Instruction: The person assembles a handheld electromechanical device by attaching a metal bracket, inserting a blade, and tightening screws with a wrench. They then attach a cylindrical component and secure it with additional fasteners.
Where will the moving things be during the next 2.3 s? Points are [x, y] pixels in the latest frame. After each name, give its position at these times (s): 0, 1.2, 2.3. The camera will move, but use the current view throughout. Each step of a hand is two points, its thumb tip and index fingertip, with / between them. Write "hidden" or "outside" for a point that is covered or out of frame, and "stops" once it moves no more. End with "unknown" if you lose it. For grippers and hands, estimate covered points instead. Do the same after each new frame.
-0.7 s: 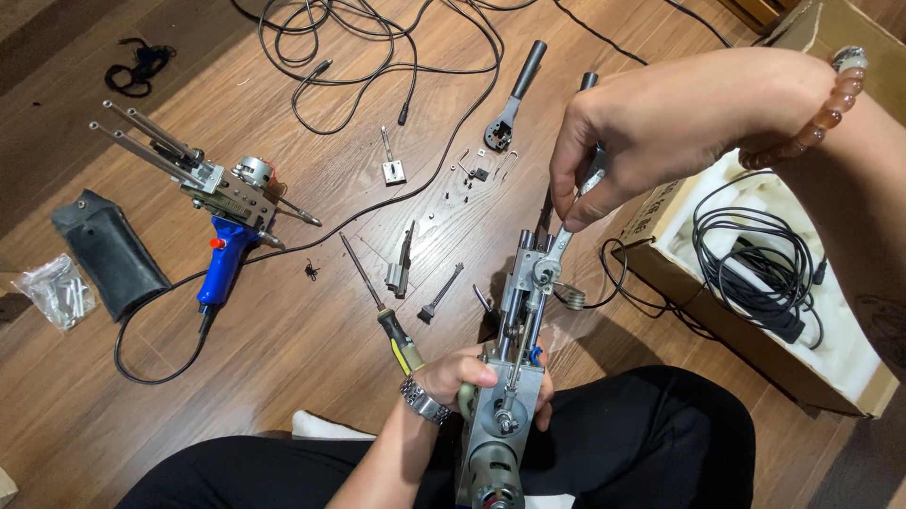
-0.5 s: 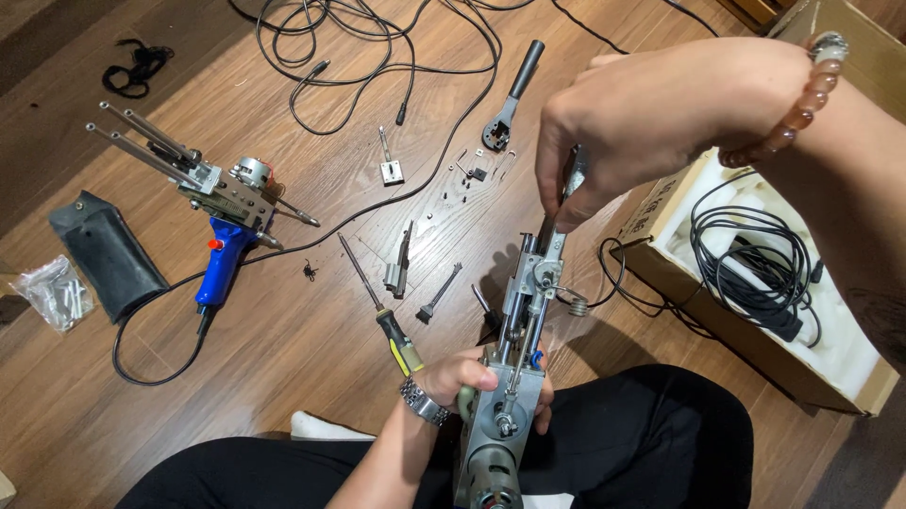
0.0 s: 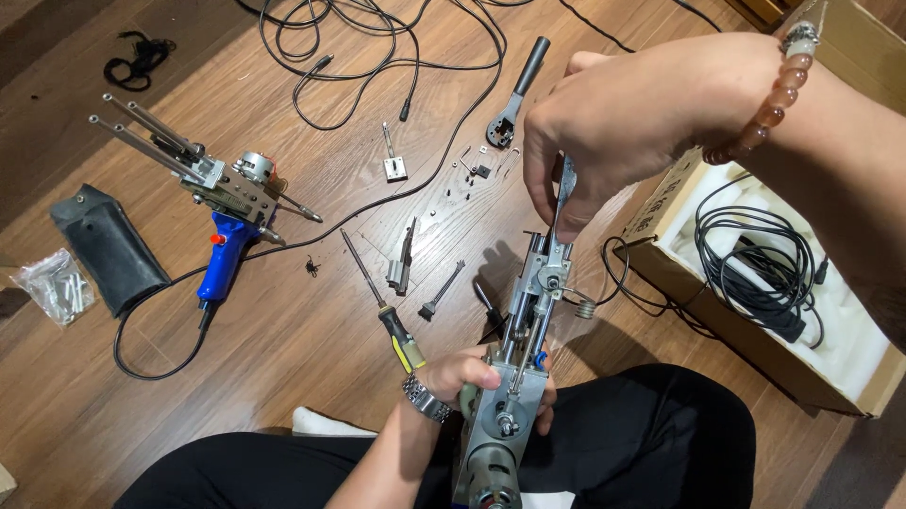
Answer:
gray metal tufting gun with motor: [512, 379] [493, 365] [502, 371]
small flat silver wrench: [561, 218] [550, 210] [568, 242]
left hand: [496, 381]/[551, 369] [474, 360]/[525, 344] [483, 366]/[535, 349]
right hand: [565, 247]/[561, 237] [538, 245]/[558, 205] [593, 251]/[604, 256]

